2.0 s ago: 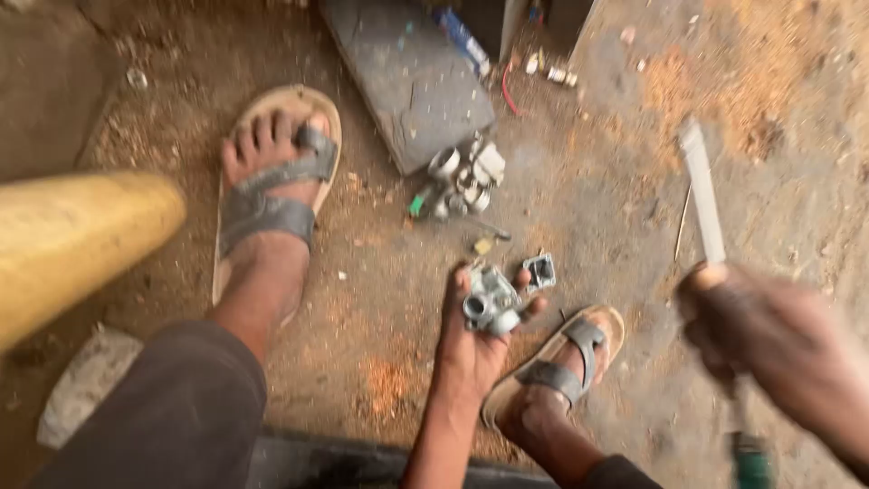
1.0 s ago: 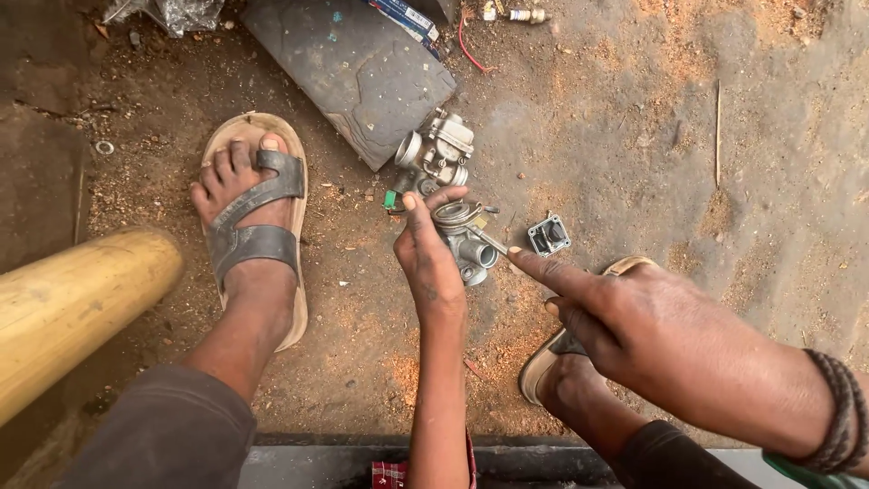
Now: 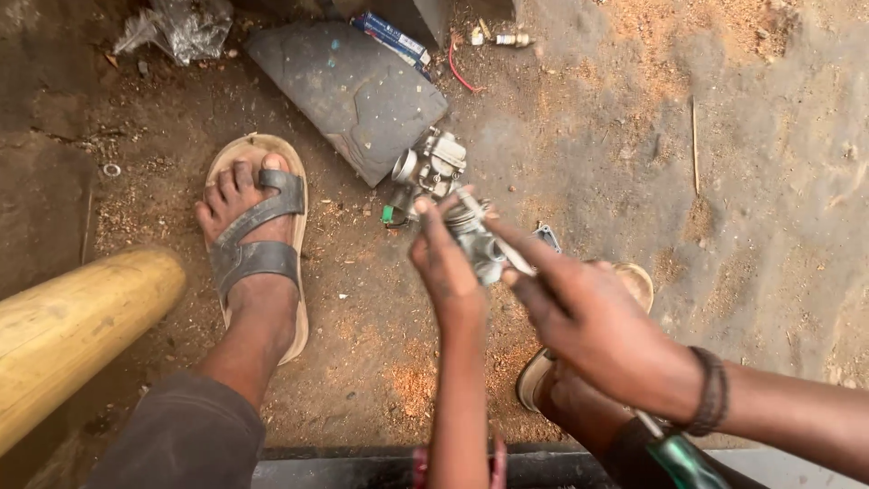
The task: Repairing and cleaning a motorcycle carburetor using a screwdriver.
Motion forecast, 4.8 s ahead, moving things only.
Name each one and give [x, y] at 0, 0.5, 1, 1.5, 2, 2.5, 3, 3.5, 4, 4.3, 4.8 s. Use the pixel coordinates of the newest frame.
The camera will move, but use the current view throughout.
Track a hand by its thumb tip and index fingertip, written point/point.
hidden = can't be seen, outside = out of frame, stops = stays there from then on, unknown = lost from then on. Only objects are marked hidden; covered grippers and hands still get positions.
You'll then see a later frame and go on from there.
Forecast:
small silver carburetor body: [477, 244] [459, 252] [457, 247] [458, 243] [455, 242] [459, 244] [462, 244] [456, 239] stops
long green-handled screwdriver: [584, 340] [611, 344] [615, 346] [587, 339] [597, 340] [602, 351] [614, 349] [601, 342] [600, 340] [586, 339] [565, 343]
wire hose clamp ring: [464, 213] [450, 219] [449, 215] [446, 210] [449, 209] [453, 212] [460, 213] [444, 206] stops
left hand: [418, 203]/[468, 194] [416, 197]/[460, 194] [417, 193]/[459, 191] [413, 194]/[453, 189] [415, 185]/[456, 186] [426, 186]/[458, 188] [438, 190]/[460, 187] [413, 184]/[446, 182] [412, 187]/[445, 186] [414, 187]/[446, 185] [404, 184]/[439, 185]
right hand: [511, 283]/[494, 219] [528, 305]/[496, 242] [535, 297]/[500, 240] [505, 286]/[488, 238] [523, 290]/[503, 237] [530, 293]/[501, 247] [527, 291]/[503, 248] [518, 291]/[496, 231] [532, 299]/[501, 234] [511, 287]/[490, 228] [502, 289]/[481, 234]

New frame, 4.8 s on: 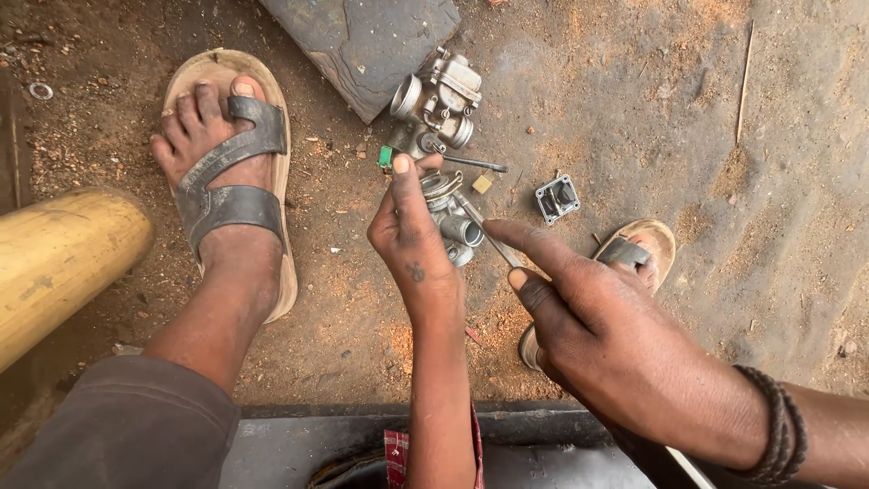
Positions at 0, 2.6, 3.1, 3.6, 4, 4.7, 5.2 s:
small silver carburetor body: [454, 225] hidden hidden hidden [500, 240] [501, 237] [494, 246]
long green-handled screwdriver: [589, 353] outside [675, 194] outside outside outside [775, 250]
right hand: [516, 289]/[491, 222] outside/[805, 199] [644, 177]/[618, 193] outside/[756, 296] outside/[805, 400] outside/[782, 403] [767, 201]/[716, 247]

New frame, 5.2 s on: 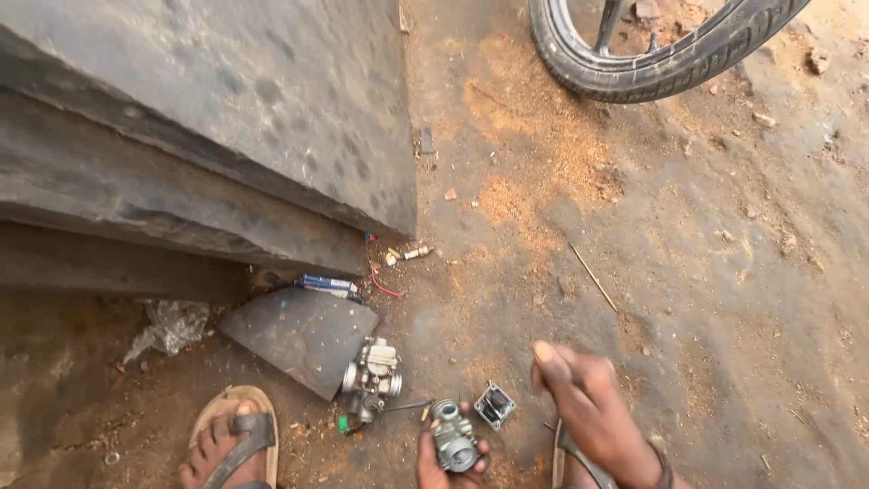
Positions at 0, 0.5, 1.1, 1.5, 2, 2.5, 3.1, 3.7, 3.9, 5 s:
small silver carburetor body: [454, 437] [489, 440] [487, 432] [492, 442] [495, 458] [491, 430] [476, 429] [504, 461] [502, 488] [494, 446]
long green-handled screwdriver: [556, 386] [533, 341] [539, 347] stops
wire hose clamp ring: hidden [489, 413] [508, 418] [515, 427] [521, 448] [506, 410] hidden hidden hidden hidden
left hand: [431, 422]/[447, 403] [497, 439]/[469, 397] [512, 441]/[469, 385] [519, 457]/[497, 408] [499, 458]/[503, 422] [517, 441]/[484, 413] [447, 424]/[467, 398] [453, 417]/[500, 434] [465, 413]/[498, 458] [476, 424]/[488, 425]
right hand: [542, 354]/[547, 387] [514, 364]/[513, 343] [516, 438]/[492, 399] [529, 451]/[500, 409] [537, 473]/[507, 427] [522, 435]/[507, 388] [477, 439]/[483, 406] [512, 446]/[522, 447] [509, 486]/[527, 479] [492, 421]/[501, 431]

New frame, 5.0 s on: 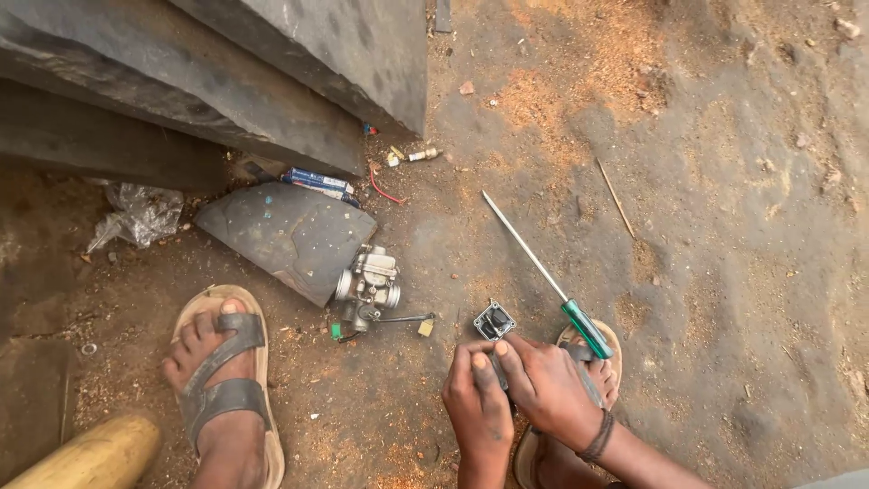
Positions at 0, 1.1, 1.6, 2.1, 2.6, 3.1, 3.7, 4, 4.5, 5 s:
small silver carburetor body: [500, 372] [531, 407] [494, 397] [509, 391] [515, 387] [519, 385] [521, 381] [528, 377] [530, 373] [524, 381]
wire hose clamp ring: hidden hidden [500, 368] [506, 357] [509, 351] [514, 348] [520, 357] hidden hidden hidden
left hand: [484, 351]/[494, 351] [501, 344]/[518, 342] [459, 344]/[507, 353] [472, 347]/[521, 362] [484, 349]/[523, 357] [487, 349]/[526, 355] [481, 348]/[503, 369] [507, 356]/[509, 363] [509, 352]/[512, 360] [538, 368]/[513, 353]
right hand: [500, 348]/[507, 357] [533, 367]/[548, 381] [531, 385]/[507, 351] [517, 361]/[499, 344] [523, 349]/[511, 346] [528, 344]/[518, 348] [535, 335]/[522, 358] [526, 332]/[537, 366] [536, 333]/[531, 357] [536, 357]/[525, 375]

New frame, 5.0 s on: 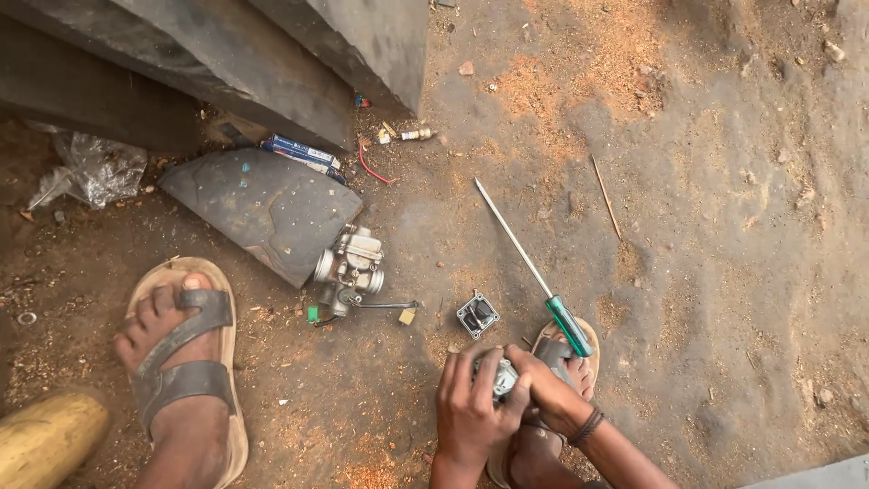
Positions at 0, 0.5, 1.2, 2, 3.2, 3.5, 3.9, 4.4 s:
small silver carburetor body: [501, 378] [500, 373] [483, 381] [457, 349] [443, 350] [427, 336] [428, 342] [424, 335]
long green-handled screwdriver: [531, 268] [531, 268] [531, 268] [531, 268] [641, 346] [681, 367] [719, 396] [630, 362]
left hand: [521, 369]/[496, 351] [515, 362]/[488, 373] [460, 345]/[500, 365] [459, 339]/[453, 340] [437, 320]/[435, 325] [427, 315]/[424, 320] stops
right hand: [511, 353]/[499, 369] [513, 361]/[505, 341] [502, 356]/[489, 339] [499, 352]/[496, 349] [550, 317]/[543, 359] [570, 353]/[564, 373] [536, 343]/[543, 364] [517, 345]/[517, 375]

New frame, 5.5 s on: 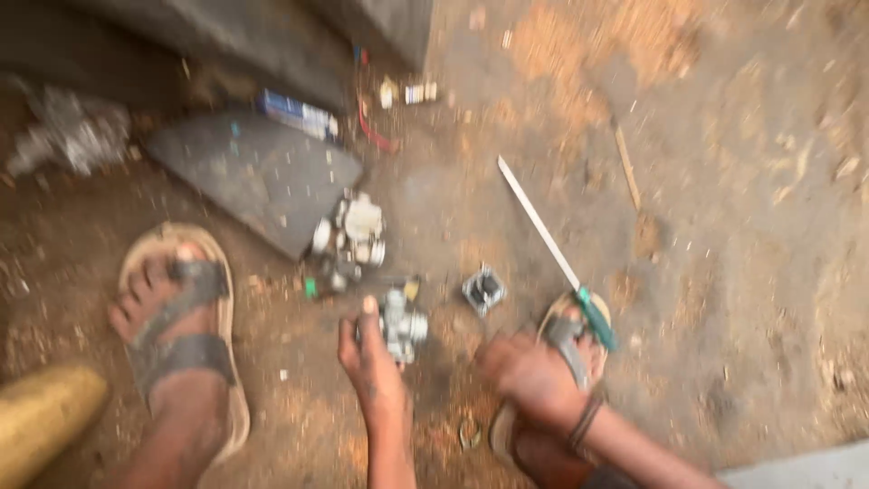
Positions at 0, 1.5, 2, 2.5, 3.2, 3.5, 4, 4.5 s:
small silver carburetor body: [399, 326] hidden hidden [409, 343] [415, 317] [413, 313] [408, 312] [405, 324]
wire hose clamp ring: [470, 433] hidden hidden hidden [500, 447] [471, 390] [443, 359] [473, 360]

